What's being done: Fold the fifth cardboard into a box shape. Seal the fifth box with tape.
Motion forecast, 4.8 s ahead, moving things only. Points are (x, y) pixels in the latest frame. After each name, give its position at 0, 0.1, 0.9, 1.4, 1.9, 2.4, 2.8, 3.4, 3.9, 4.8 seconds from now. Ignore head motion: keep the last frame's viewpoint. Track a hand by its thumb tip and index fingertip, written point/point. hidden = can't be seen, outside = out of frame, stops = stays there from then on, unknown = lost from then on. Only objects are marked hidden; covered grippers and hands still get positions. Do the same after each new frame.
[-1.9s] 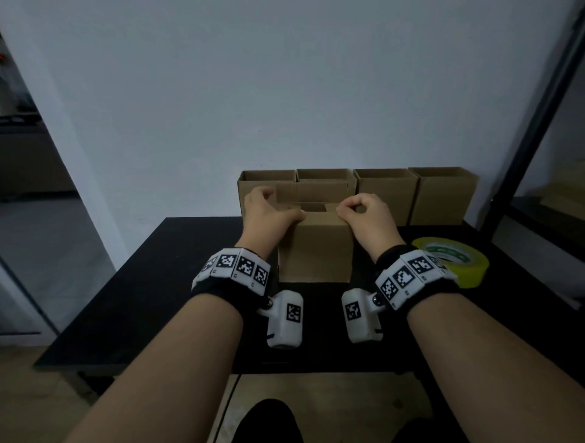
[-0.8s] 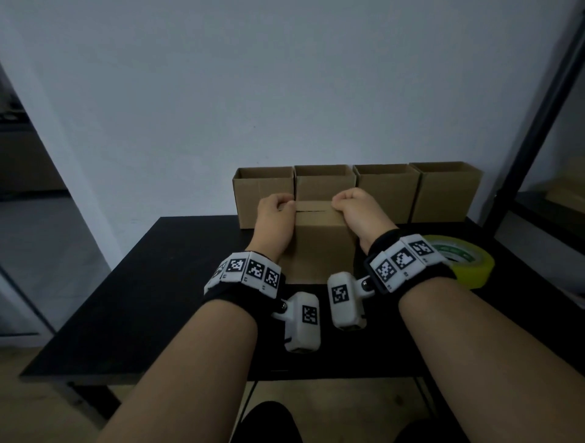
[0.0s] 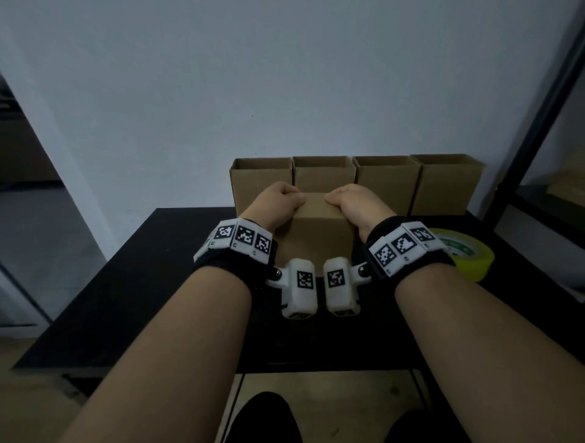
small brown cardboard box with flaps: (315, 235) (316, 235) (325, 237) (334, 239) (309, 201) stops
yellow roll of packing tape: (461, 253) (461, 253) (461, 253) (461, 253) (461, 253) (456, 256) (451, 250) (458, 217) (447, 202) (455, 212)
left hand: (305, 191)/(300, 190) (306, 191)/(302, 191) (306, 192)/(313, 183) (316, 187)/(325, 186) (376, 171)/(392, 159) (391, 242)/(406, 225) (396, 241)/(405, 225) (402, 178)/(399, 166) (394, 162)/(394, 162) (398, 163)/(402, 166)
right hand: (324, 191)/(324, 196) (320, 194)/(328, 199) (351, 188)/(348, 203) (379, 192)/(370, 207) (457, 229)/(443, 221) (441, 259)/(438, 254) (449, 253)/(445, 241) (436, 203)/(436, 187) (423, 192)/(423, 174) (428, 187)/(425, 178)

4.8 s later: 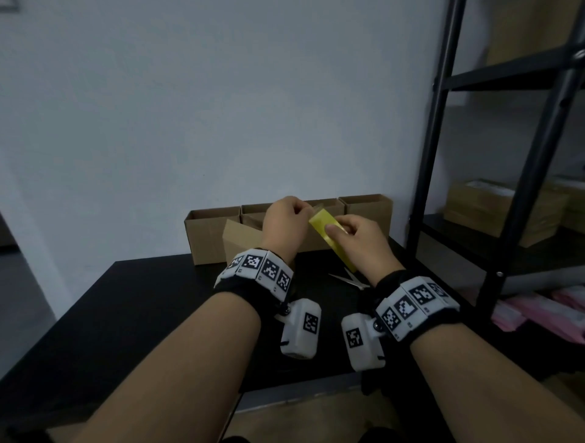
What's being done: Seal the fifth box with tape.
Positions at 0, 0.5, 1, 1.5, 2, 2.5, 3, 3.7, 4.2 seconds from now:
small brown cardboard box with flaps: (242, 239) (242, 239) (242, 239) (242, 239) (242, 239) (264, 263) (277, 246) (287, 244) (264, 258)
yellow roll of packing tape: (333, 237) (343, 260) (342, 266) (344, 269) (338, 264) (336, 265) (326, 267) (329, 260) (310, 273)
left hand: (307, 206)/(311, 208) (314, 207)/(317, 210) (319, 212)/(322, 217) (318, 206)/(320, 212) (308, 195)/(310, 197) (246, 221)/(262, 204) (258, 230)/(266, 213) (266, 242)/(253, 221) (246, 262)/(229, 223)
right hand: (329, 222)/(330, 216) (333, 219)/(336, 217) (331, 222)/(328, 222) (333, 224)/(329, 222) (331, 215)/(327, 221) (325, 215)/(324, 228) (314, 223)/(314, 233) (324, 221)/(322, 230) (301, 233)/(298, 239)

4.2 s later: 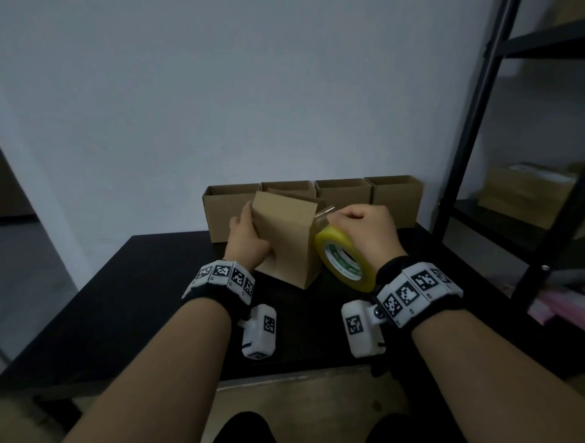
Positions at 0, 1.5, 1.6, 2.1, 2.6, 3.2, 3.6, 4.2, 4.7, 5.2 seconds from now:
small brown cardboard box with flaps: (288, 239) (282, 253) (279, 252) (270, 250) (270, 250) (270, 250) (270, 250) (270, 250) (272, 251) (275, 251)
yellow roll of packing tape: (346, 258) (319, 204) (312, 201) (291, 196) (291, 195) (290, 195) (287, 192) (283, 191) (295, 195) (296, 193)
left hand: (268, 242)/(251, 201) (277, 214)/(276, 218) (274, 212)/(274, 216) (253, 201)/(258, 195) (259, 165)/(251, 157) (247, 160)/(249, 169) (238, 176)/(241, 192) (241, 192)/(248, 197) (243, 193)/(245, 202) (239, 198)/(245, 201)
right hand: (330, 214)/(327, 220) (302, 148)/(305, 158) (293, 145)/(297, 153) (266, 155)/(279, 161) (269, 159)/(281, 155) (263, 155)/(282, 153) (271, 141)/(280, 170) (271, 144)/(280, 168) (271, 148)/(285, 168) (283, 138)/(294, 157)

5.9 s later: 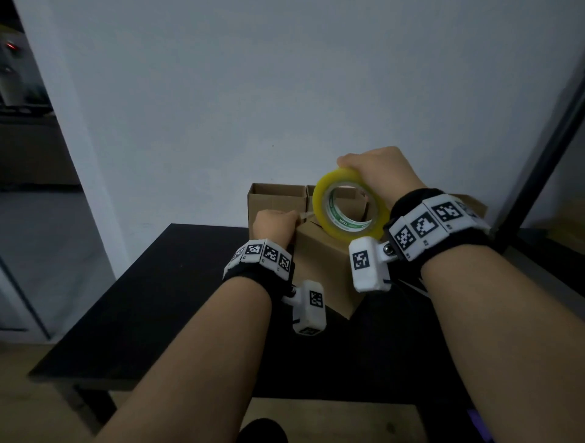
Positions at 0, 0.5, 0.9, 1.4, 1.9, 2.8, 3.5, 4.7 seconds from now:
small brown cardboard box with flaps: (326, 267) (324, 267) (325, 268) (326, 268) (328, 269) (334, 275) (346, 272) (354, 278)
yellow roll of packing tape: (349, 206) (346, 205) (346, 206) (345, 206) (347, 206) (362, 212) (412, 248) (403, 300)
left hand: (299, 218)/(297, 231) (307, 226)/(300, 232) (303, 227)/(298, 235) (292, 226)/(308, 221) (310, 229)/(325, 214) (308, 222)/(320, 214) (310, 224)/(320, 215) (353, 234)/(352, 228)
right hand: (338, 160)/(359, 169) (333, 159)/(350, 170) (334, 160)/(346, 171) (332, 160)/(344, 173) (334, 159)/(347, 176) (355, 158)/(367, 182) (386, 209)/(402, 221) (380, 268)/(394, 279)

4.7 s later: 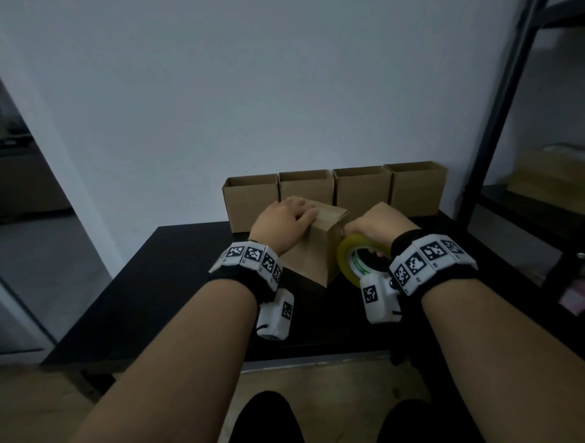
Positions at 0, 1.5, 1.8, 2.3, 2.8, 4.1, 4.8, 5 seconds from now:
small brown cardboard box with flaps: (313, 244) (306, 245) (307, 246) (308, 248) (310, 251) (269, 228) (268, 222) (307, 250)
yellow roll of packing tape: (366, 260) (362, 238) (368, 236) (359, 233) (362, 233) (373, 247) stops
black-handled scissors: hidden hidden hidden hidden hidden (409, 261) (402, 215) (389, 206)
left hand: (314, 208)/(316, 203) (322, 207)/(282, 198) (323, 207)/(308, 209) (320, 212)/(305, 206) (329, 199)/(316, 213) (325, 221)/(347, 216) (322, 200)/(337, 196) (312, 209)/(323, 202)
right hand: (342, 234)/(356, 243) (339, 209)/(355, 220) (356, 199)/(363, 217) (338, 206)/(354, 219) (363, 185)/(362, 205) (410, 275)/(434, 265) (398, 227)/(406, 232) (367, 207)/(374, 231)

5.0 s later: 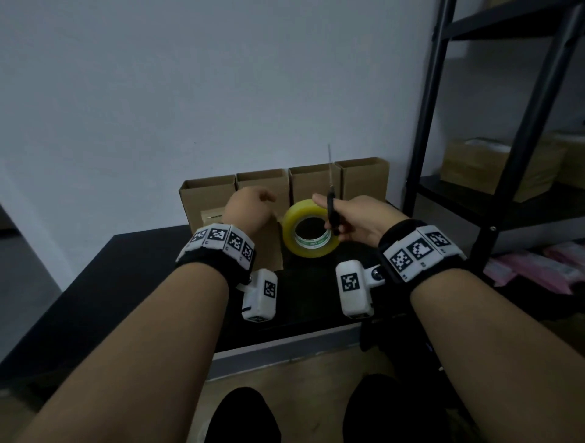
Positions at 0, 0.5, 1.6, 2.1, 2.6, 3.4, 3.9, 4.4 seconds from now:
small brown cardboard box with flaps: (263, 243) (260, 243) (256, 245) (258, 246) (233, 227) (240, 227) stops
black-handled scissors: (331, 195) (300, 231) (291, 223) (305, 215) (325, 204) (361, 194) (368, 239) (362, 239)
left hand: (265, 204)/(275, 197) (266, 203)/(272, 201) (268, 204)/(272, 201) (279, 206)/(275, 204) (306, 218)/(296, 213) (310, 219)/(294, 218) stops
right hand: (311, 197)/(320, 219) (294, 208)/(299, 266) (283, 205)/(292, 230) (297, 197)/(301, 224) (318, 185)/(326, 215) (346, 179)/(352, 210) (365, 248)/(382, 248) (370, 228)/(374, 238)

